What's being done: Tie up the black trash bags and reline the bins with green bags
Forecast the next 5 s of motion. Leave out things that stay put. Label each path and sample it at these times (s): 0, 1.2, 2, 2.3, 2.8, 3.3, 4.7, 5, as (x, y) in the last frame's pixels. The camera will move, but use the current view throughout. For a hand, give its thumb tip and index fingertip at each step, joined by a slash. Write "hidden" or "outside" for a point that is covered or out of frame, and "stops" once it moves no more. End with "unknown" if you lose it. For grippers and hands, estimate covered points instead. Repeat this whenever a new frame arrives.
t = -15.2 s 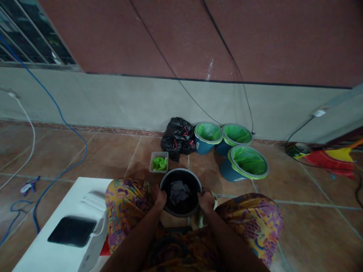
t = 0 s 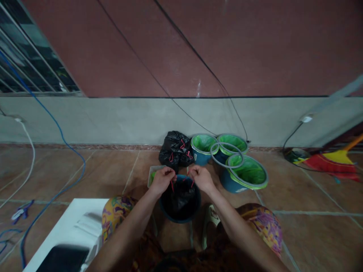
right hand: (186, 168)/(188, 173) (177, 163)/(180, 173) (181, 161)/(182, 170) (183, 158)/(183, 166) (188, 169)/(185, 167) (179, 162)/(180, 162) (184, 191)/(181, 189) (188, 185)/(186, 186)

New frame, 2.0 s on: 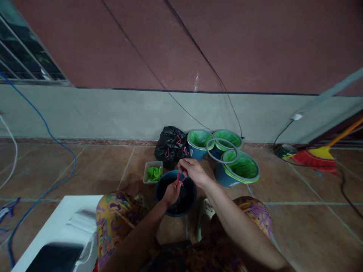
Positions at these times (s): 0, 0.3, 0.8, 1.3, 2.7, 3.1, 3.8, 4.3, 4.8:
left hand: (182, 184)/(184, 184) (182, 184)/(183, 184) (182, 178)/(181, 183) (190, 190)/(191, 194) (180, 185)/(182, 188) (181, 183)/(180, 184) unknown
right hand: (178, 159)/(179, 168) (180, 156)/(180, 165) (186, 167)/(182, 166) (176, 160)/(177, 160) (181, 189)/(178, 187) (185, 183)/(183, 184) (193, 188)/(191, 191) (183, 179)/(179, 181) (183, 184)/(182, 175)

